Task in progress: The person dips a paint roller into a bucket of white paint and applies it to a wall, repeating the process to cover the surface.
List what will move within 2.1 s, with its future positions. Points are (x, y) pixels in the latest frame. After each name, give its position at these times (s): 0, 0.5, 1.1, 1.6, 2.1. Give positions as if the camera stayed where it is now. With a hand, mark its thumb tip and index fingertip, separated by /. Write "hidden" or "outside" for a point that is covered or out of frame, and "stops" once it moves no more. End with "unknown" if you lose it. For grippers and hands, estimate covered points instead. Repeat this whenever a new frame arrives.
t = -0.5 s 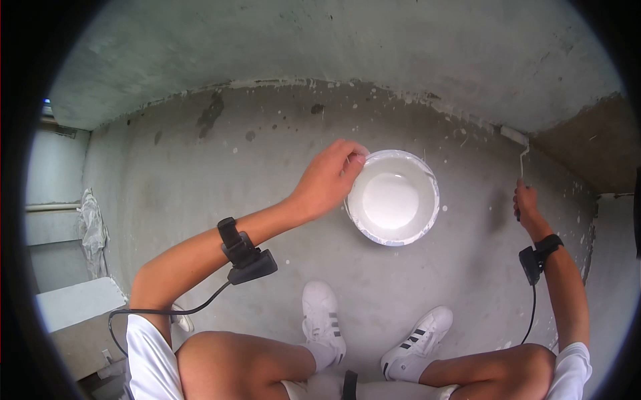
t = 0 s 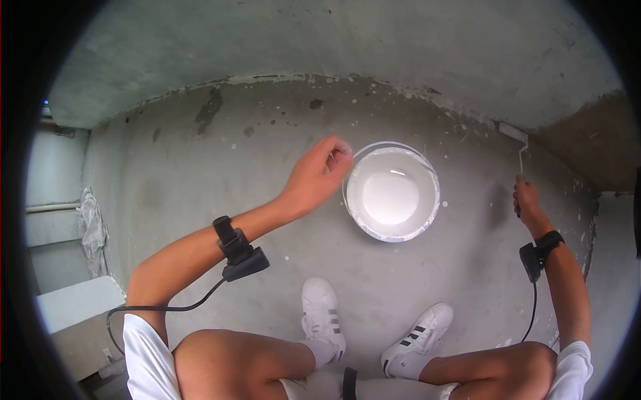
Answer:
left hand: (349, 161)/(347, 156) (348, 205)/(342, 184) (351, 205)/(344, 186) (349, 210)/(353, 199) (346, 204)/(353, 201)

